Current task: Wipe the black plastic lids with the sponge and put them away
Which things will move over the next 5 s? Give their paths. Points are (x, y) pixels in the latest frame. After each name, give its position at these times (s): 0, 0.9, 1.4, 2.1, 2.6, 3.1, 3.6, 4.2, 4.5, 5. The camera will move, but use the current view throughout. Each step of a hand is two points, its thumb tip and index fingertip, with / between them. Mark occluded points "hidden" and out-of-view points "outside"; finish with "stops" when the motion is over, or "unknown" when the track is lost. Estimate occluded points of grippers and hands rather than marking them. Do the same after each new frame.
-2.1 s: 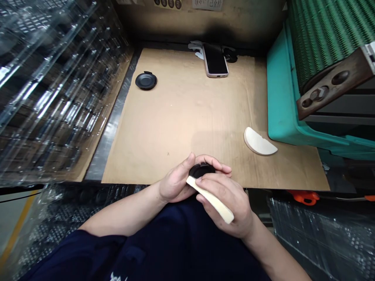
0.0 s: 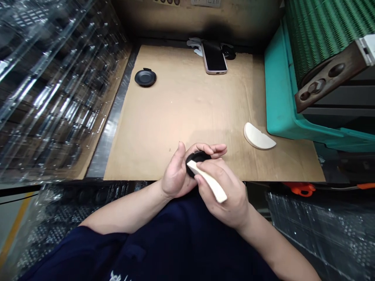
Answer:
cream sponge wedge: (208, 180) (216, 183) (221, 181) (246, 191) (221, 193) (212, 202) (215, 192) (235, 179) (243, 157) (240, 158)
black plastic lid: (197, 162) (195, 165) (199, 169) (201, 169) (199, 167) (200, 167) (204, 170) (204, 171) (206, 176) (158, 127)
left hand: (184, 139)/(210, 155) (192, 149)/(205, 153) (196, 147)/(217, 149) (187, 141)/(223, 148) (195, 151)/(220, 146) (196, 150)/(219, 149) (198, 152)/(222, 150) (193, 151)/(217, 146) (211, 187)/(194, 130) (158, 112)/(157, 120)
right hand: (201, 181)/(197, 167) (208, 183)/(204, 171) (217, 177)/(211, 164) (233, 188)/(237, 172) (216, 193)/(208, 179) (214, 199)/(203, 185) (214, 189)/(206, 176) (225, 176)/(227, 163) (236, 156)/(236, 148) (234, 159)/(233, 150)

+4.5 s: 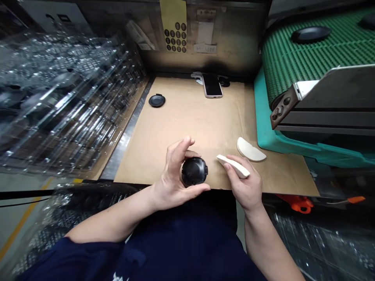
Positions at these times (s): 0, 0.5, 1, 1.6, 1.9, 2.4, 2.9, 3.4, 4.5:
cream sponge wedge: (234, 165) (232, 167) (231, 168) (231, 170) (232, 170) (243, 177) (232, 173) (240, 177) (207, 181)
black plastic lid: (194, 172) (163, 137) (150, 124) stops
black plastic lid: (311, 34) (311, 34) (311, 34) (311, 34) (292, 33) (212, 166) (200, 166) (193, 164) (192, 168)
left hand: (203, 190)/(188, 139) (164, 126)/(162, 132) (156, 127)/(151, 117) (297, 43)/(291, 12) (295, 41)/(293, 14) (210, 175)/(220, 148) (203, 164)/(198, 142) (185, 153)/(206, 151) (190, 156)/(207, 155)
right hand: (227, 165)/(228, 158) (226, 167)/(226, 160) (226, 168)/(225, 161) (228, 170)/(224, 164) (229, 170)/(226, 162) (234, 176)/(238, 165) (225, 171)/(225, 164) (228, 176)/(231, 166) (201, 179)/(196, 167)

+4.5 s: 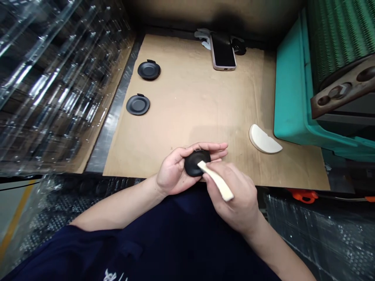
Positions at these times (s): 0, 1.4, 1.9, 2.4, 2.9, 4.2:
cream sponge wedge: (217, 180) (206, 182) (205, 191) (200, 195) (219, 186) (225, 196)
left hand: (194, 148)/(218, 148) (182, 136)/(215, 154) (187, 143)/(202, 147) (184, 140)/(200, 145) (190, 140)/(213, 140) (197, 144)/(222, 147)
right hand: (208, 176)/(204, 163) (201, 184)/(194, 169) (200, 186)/(197, 174) (195, 188)/(192, 175) (214, 180)/(209, 167) (216, 192)/(209, 179)

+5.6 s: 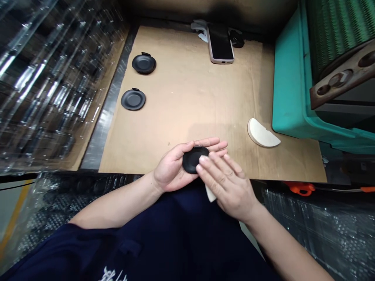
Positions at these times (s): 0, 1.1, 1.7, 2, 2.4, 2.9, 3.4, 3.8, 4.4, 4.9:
cream sponge wedge: (210, 191) (240, 170) (223, 176) (230, 181) (216, 176) (210, 178) (229, 178) (207, 175) (212, 173) (201, 186)
left hand: (193, 141)/(218, 141) (189, 135)/(217, 139) (194, 143)/(216, 138) (191, 139)/(215, 137) (195, 145)/(218, 142) (197, 146)/(222, 149) (180, 131)/(220, 142) (186, 134)/(218, 150) (187, 135)/(215, 149) (182, 133)/(216, 153)
right hand: (214, 181)/(196, 169) (233, 172)/(237, 149) (217, 176)/(214, 162) (221, 178)/(223, 163) (216, 174)/(207, 159) (213, 175)/(203, 160) (218, 177)/(220, 160) (208, 174)/(198, 159) (210, 171)/(204, 156) (197, 182)/(189, 167)

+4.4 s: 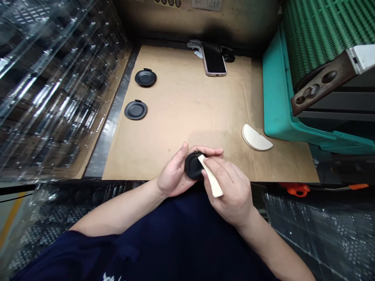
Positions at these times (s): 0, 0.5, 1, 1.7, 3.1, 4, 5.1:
cream sponge wedge: (211, 176) (201, 187) (219, 176) (213, 190) (208, 193) (248, 173) (236, 162)
black plastic lid: (195, 165) (196, 164) (192, 162) (195, 163) (194, 161) (197, 163) (205, 174)
left hand: (187, 141)/(213, 153) (182, 139)/(214, 157) (191, 147)/(206, 150) (191, 144)/(210, 150) (188, 142)/(207, 149) (189, 144)/(212, 145) (213, 192)/(214, 145)
right hand: (209, 174)/(203, 160) (197, 184)/(189, 170) (212, 179)/(209, 165) (209, 189)/(203, 176) (205, 192)/(201, 177) (236, 171)/(242, 158) (228, 162)/(230, 152)

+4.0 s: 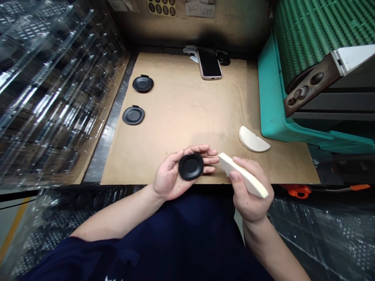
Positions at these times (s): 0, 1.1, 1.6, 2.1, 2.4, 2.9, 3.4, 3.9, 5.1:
cream sponge wedge: (244, 175) (232, 165) (231, 166) (230, 167) (230, 167) (229, 168) (229, 169) (229, 169) (216, 179)
black plastic lid: (191, 166) (199, 177) (192, 174) (171, 155) (169, 105) (142, 73) (141, 83) stops
black plastic lid: hidden hidden outside outside outside outside outside hidden (199, 168)
left hand: (184, 148)/(207, 148) (210, 195)/(207, 148) (203, 181)/(203, 168) (179, 162)/(183, 144) (179, 109)/(177, 98) (161, 74)/(153, 62) outside unknown
right hand: (232, 174)/(236, 160) (225, 165)/(225, 154) (224, 166)/(224, 155) (224, 168)/(223, 157) (224, 168)/(222, 158) (224, 168)/(222, 158) (225, 168)/(222, 158) (227, 170)/(223, 158) (211, 180)/(202, 167)

